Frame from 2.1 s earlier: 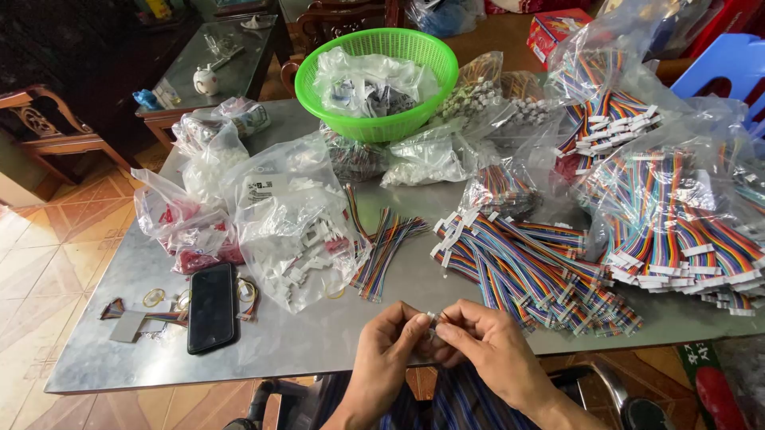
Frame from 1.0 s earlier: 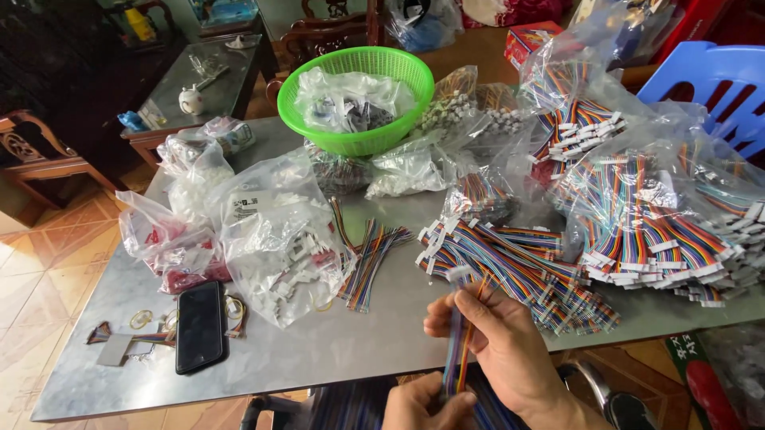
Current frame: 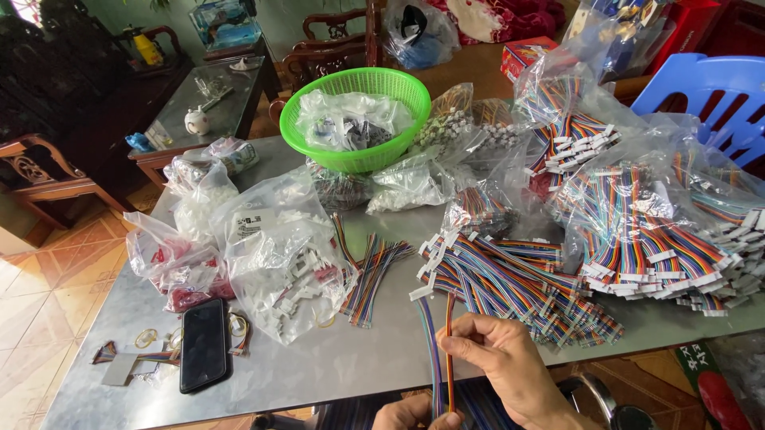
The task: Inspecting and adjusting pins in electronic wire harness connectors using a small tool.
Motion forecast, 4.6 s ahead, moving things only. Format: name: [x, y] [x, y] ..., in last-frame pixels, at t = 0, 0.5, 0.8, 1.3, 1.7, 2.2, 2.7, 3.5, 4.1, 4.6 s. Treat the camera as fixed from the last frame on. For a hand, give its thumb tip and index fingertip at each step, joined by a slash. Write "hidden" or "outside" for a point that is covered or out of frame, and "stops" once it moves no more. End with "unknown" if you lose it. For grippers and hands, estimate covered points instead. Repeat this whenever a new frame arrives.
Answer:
rainbow ribbon cable with white connector: [439, 358] [443, 379] [442, 388] [438, 404] [432, 403] [432, 397] [429, 397] [432, 375] [435, 400] [437, 406]
right hand: [440, 341]/[441, 346] [441, 333]/[439, 341] [432, 352]/[439, 363] [423, 366]/[441, 378] [420, 369]/[426, 381] [421, 362]/[427, 374] [419, 369]/[438, 384] [442, 340]/[444, 350] [423, 359]/[437, 377] [424, 367]/[430, 380]

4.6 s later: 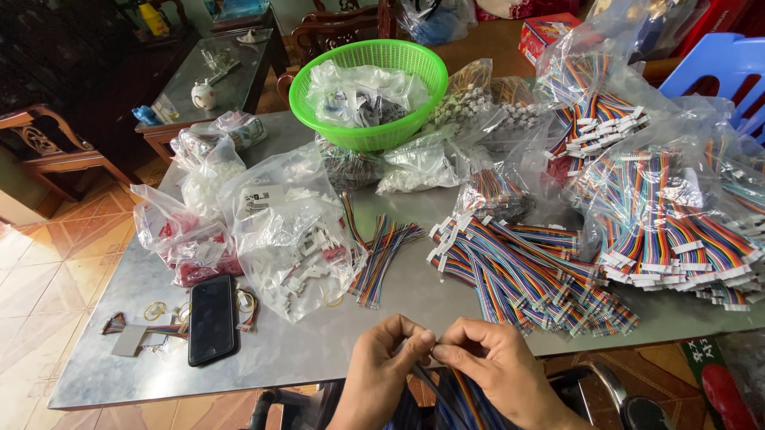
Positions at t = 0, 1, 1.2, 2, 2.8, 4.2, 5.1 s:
rainbow ribbon cable with white connector: [447, 392] [474, 386] [476, 385] [462, 365] [442, 344] hidden hidden
rainbow ribbon cable: [380, 265] [380, 265] [380, 265] [380, 265] [380, 265] [426, 284] [458, 307]
left hand: [431, 334]/[428, 348] [423, 330]/[431, 326] [424, 331]/[432, 328] [435, 340]/[433, 329] [420, 331]/[418, 321] [434, 338]/[414, 303] [448, 359]/[423, 302]
right hand: [434, 352]/[441, 365] [445, 339]/[444, 351] [445, 338]/[444, 352] [448, 339]/[444, 350] [444, 352]/[440, 353] [433, 331]/[439, 343] [437, 342]/[435, 345]

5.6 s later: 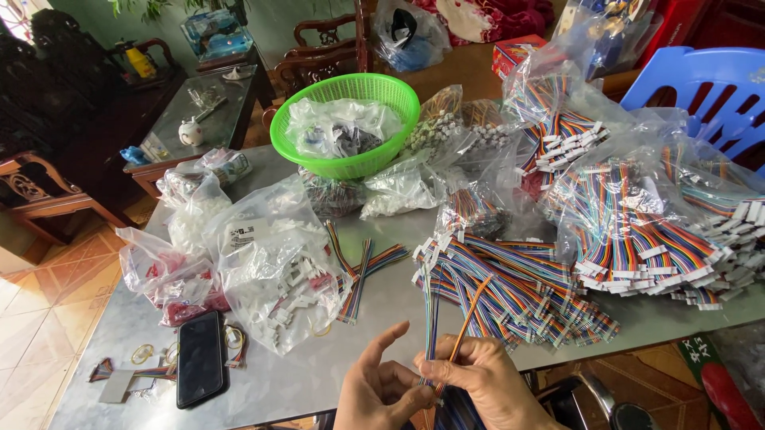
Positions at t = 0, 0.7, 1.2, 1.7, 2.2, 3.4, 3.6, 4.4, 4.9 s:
rainbow ribbon cable: [442, 332] [454, 371] [442, 414] [454, 413] [458, 388] [428, 351] [429, 346] [430, 354] [438, 357]
small white connector housing: hidden hidden hidden hidden hidden [402, 343] [403, 341] [411, 349] [418, 354]
right hand: [421, 363]/[422, 366] [445, 327]/[455, 339] [415, 374]/[432, 388] [419, 372]/[445, 385] [422, 355]/[427, 370] [424, 350]/[419, 359] [428, 348]/[423, 356] [426, 355]/[435, 372] [432, 358]/[443, 375]

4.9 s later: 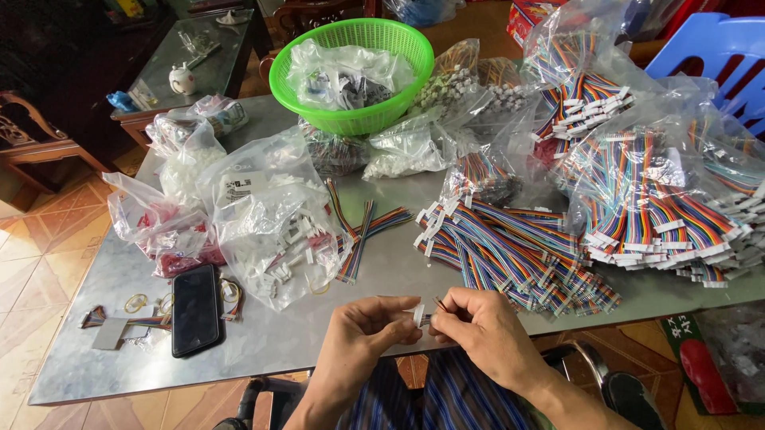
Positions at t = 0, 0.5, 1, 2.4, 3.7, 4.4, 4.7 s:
rainbow ribbon cable: [440, 318] [433, 316] [436, 316] [425, 316] [460, 324] [439, 321] [443, 340]
small white connector housing: [420, 314] [414, 310] [412, 309] [418, 302] [453, 262] [423, 258] [429, 278]
left hand: [414, 324]/[419, 303] [411, 319]/[415, 305] [409, 318]/[414, 303] [412, 305]/[416, 321] [474, 375]/[464, 378] [459, 380]/[446, 391] [458, 400]/[450, 409]
right hand: [433, 319]/[444, 336] [426, 317]/[432, 333] [427, 322]/[436, 334] [419, 314]/[424, 330] [451, 283]/[446, 291] [440, 304]/[442, 311] [445, 298]/[447, 307]

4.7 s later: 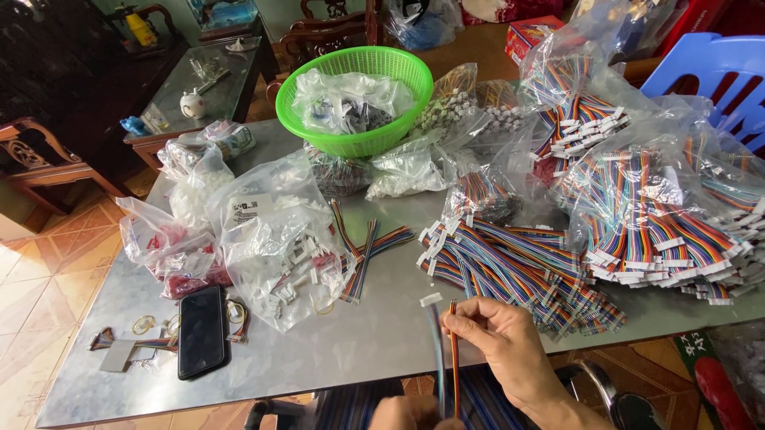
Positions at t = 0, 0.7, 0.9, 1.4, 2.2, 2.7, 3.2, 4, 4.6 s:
rainbow ribbon cable: [446, 362] [461, 392] [468, 384] [467, 388] [466, 381] [455, 369] [451, 362] [437, 349] hidden
small white connector housing: [430, 299] [416, 332] [411, 342] [418, 336] [425, 336] [420, 335] [422, 335] [425, 336] hidden
left hand: [462, 424]/outside [419, 340]/[421, 347] [416, 344]/[415, 340] [412, 335]/[420, 333] [427, 349]/[424, 331] [421, 345]/[420, 332] [424, 345]/[419, 332] [419, 339]/[420, 332] [349, 306]/[359, 297]
right hand: [447, 320]/[449, 329] [430, 347]/[433, 359] [437, 335]/[439, 347] [437, 340]/[435, 351] [442, 338]/[446, 354] [436, 340]/[432, 351] [435, 339]/[441, 356] [431, 337]/[433, 351] [451, 310]/[448, 307]

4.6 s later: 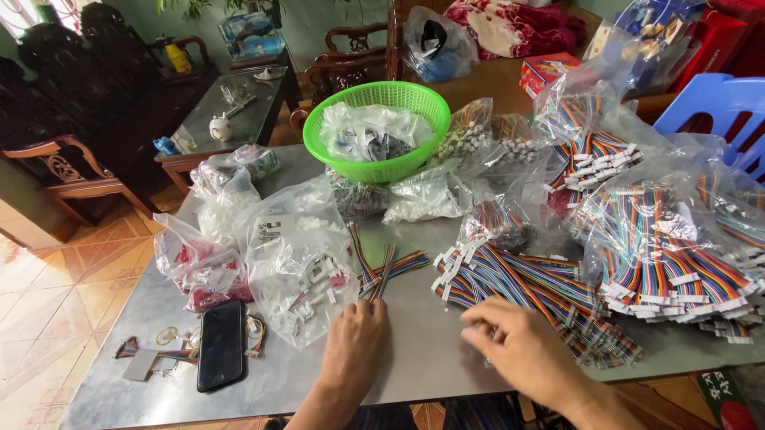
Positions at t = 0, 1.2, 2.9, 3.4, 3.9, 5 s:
rainbow ribbon cable: [382, 277] [446, 313] [468, 374] [456, 410] [462, 420] [461, 417]
left hand: [364, 326]/[374, 318] [442, 363]/[420, 332] [459, 424]/[436, 376] [438, 370]/[432, 356] [441, 369]/[431, 377] [437, 367]/[430, 367]
right hand: [466, 334]/[462, 331] [444, 360]/[447, 370] [456, 335]/[460, 340] [431, 371]/[440, 384] [429, 376]/[450, 397] [425, 380]/[438, 393]

